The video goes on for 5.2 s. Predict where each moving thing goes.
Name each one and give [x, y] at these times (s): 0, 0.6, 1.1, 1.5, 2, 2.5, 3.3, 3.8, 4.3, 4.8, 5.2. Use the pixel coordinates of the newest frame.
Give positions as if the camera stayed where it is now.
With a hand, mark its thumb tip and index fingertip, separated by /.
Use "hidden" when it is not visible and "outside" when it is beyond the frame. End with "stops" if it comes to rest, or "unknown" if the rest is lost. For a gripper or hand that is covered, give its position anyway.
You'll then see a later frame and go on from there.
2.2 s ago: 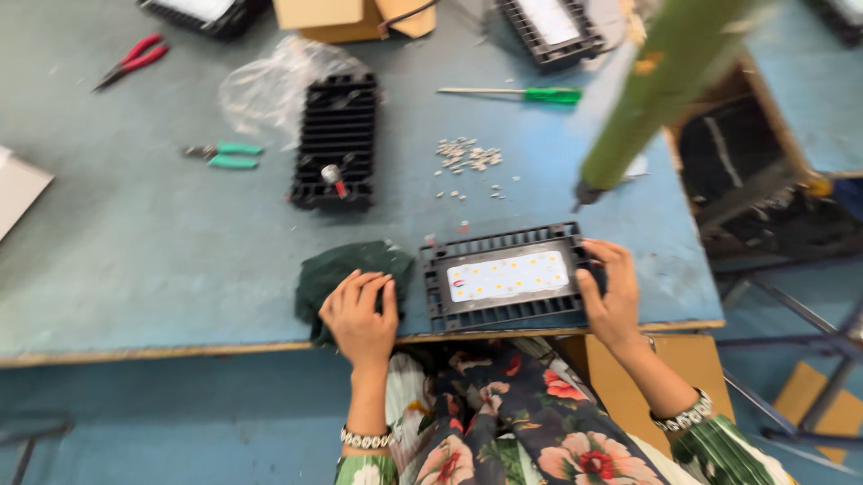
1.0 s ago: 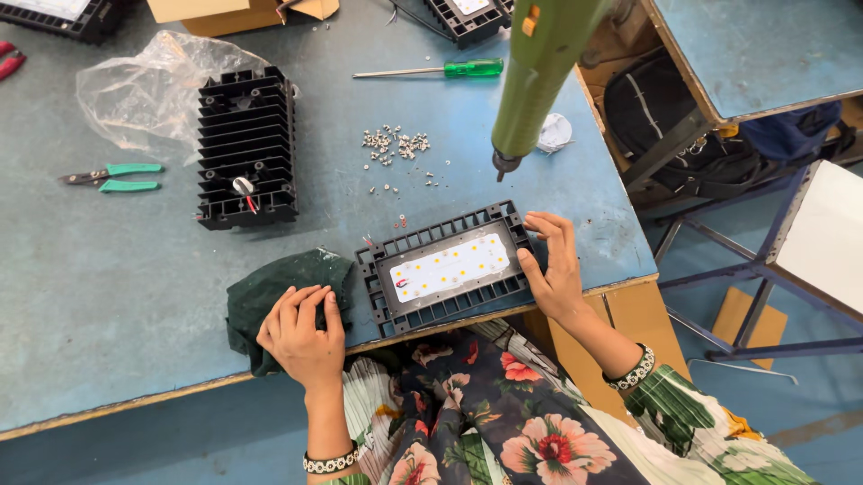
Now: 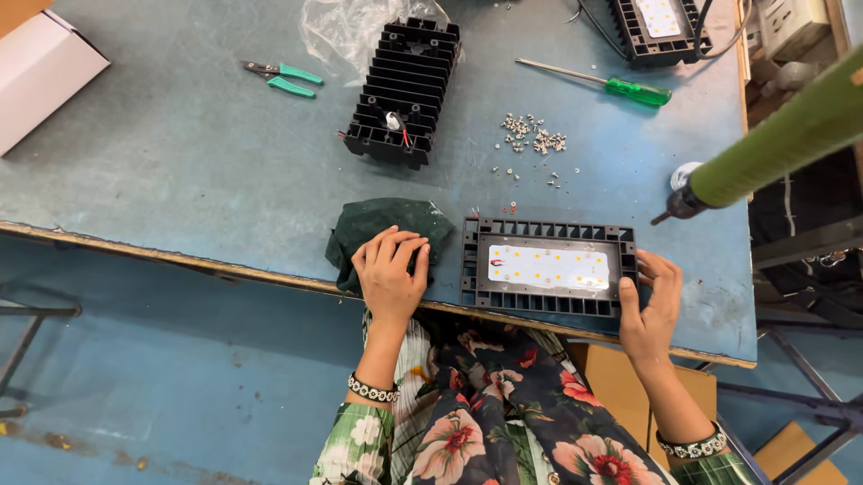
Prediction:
right hand: [625, 278]/[639, 253] [626, 278]/[638, 253] outside [756, 244]/[731, 236] [635, 273]/[642, 248] [635, 270]/[639, 250] [636, 264]/[642, 244] stops

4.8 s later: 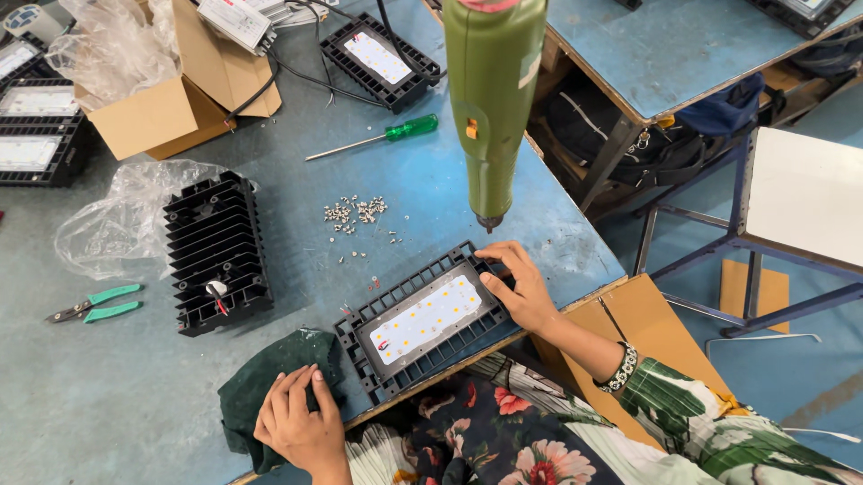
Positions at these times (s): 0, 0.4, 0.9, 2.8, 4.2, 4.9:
left hand: [315, 371]/[310, 369] [315, 371]/[310, 370] [315, 373]/[312, 370] [585, 307]/[594, 289] [603, 296]/[609, 283] [609, 300]/[608, 285]

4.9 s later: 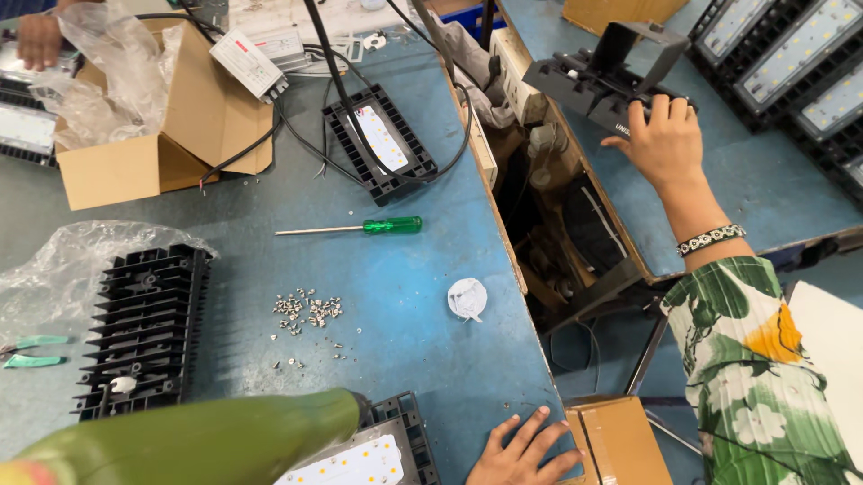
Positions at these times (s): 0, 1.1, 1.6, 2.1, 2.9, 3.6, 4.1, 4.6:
black floodlight with metal mounting bracket: [607, 84] [633, 105] [623, 128] stops
left hand: [568, 479]/[572, 456] [572, 464]/[590, 447] [559, 466]/[586, 446] outside/[583, 450] outside outside outside outside
right hand: [607, 142]/[645, 112] [630, 182]/[655, 147] [678, 181]/[696, 167] [674, 340]/[666, 340] outside outside unknown

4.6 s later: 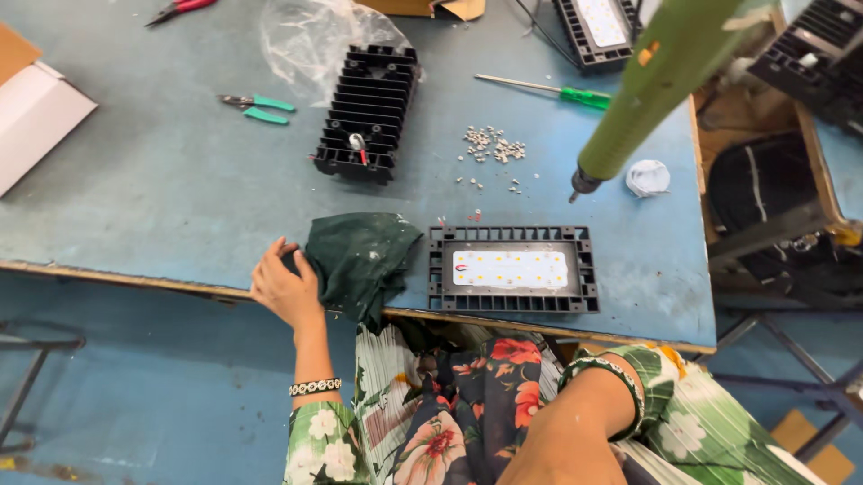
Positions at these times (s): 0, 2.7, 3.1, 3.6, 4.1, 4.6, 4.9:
left hand: [297, 252]/[280, 239] [296, 275]/[290, 263] [301, 272]/[294, 261] [291, 257]/[289, 249] [290, 265]/[290, 254] [286, 279]/[288, 262] [284, 283]/[283, 265]

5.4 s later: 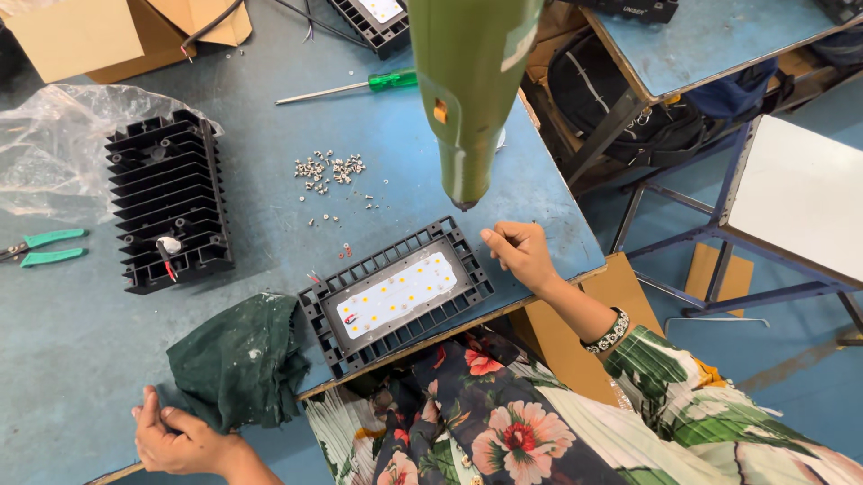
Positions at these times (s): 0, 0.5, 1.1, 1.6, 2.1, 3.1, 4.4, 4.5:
left hand: [169, 416]/[158, 398] [166, 415]/[155, 396] [167, 393]/[159, 383] [114, 437]/[107, 407] [366, 371]/[279, 310] [375, 351]/[311, 304] stops
right hand: [486, 233]/[500, 257] [482, 234]/[497, 257] [487, 235]/[499, 254] [493, 226]/[496, 237] [475, 245]/[471, 217] [464, 260]/[461, 215] stops

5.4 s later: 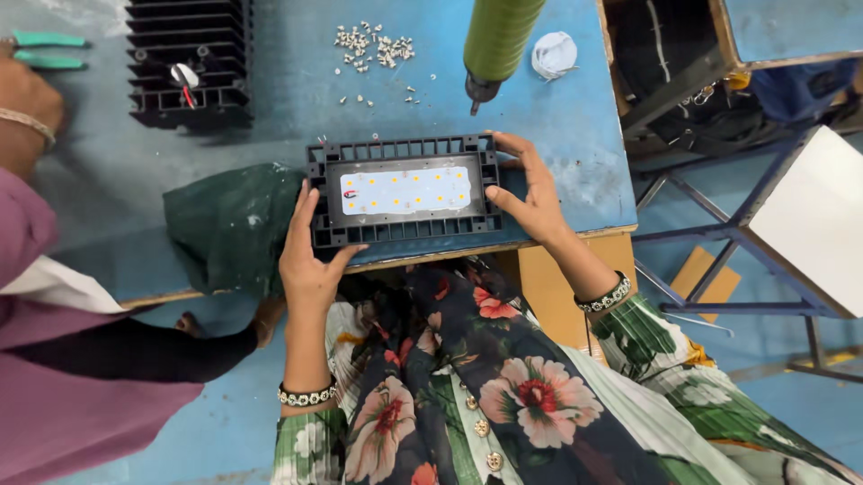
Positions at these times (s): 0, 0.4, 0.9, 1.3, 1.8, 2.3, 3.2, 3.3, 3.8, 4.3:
black rectangular LED module with white panel: [405, 190] [417, 190] [415, 196] [419, 195] [421, 196] stops
left hand: [362, 244]/[312, 191] [372, 243]/[323, 185] [374, 248]/[328, 196] [374, 249]/[329, 195] [376, 251]/[329, 195] [371, 251]/[322, 194] [366, 259]/[317, 201] stops
right hand: [490, 192]/[499, 136] [496, 191]/[503, 142] [499, 189]/[501, 145] [503, 188]/[506, 146] [504, 193]/[508, 151] [502, 189]/[505, 150] [501, 193]/[502, 155] stops

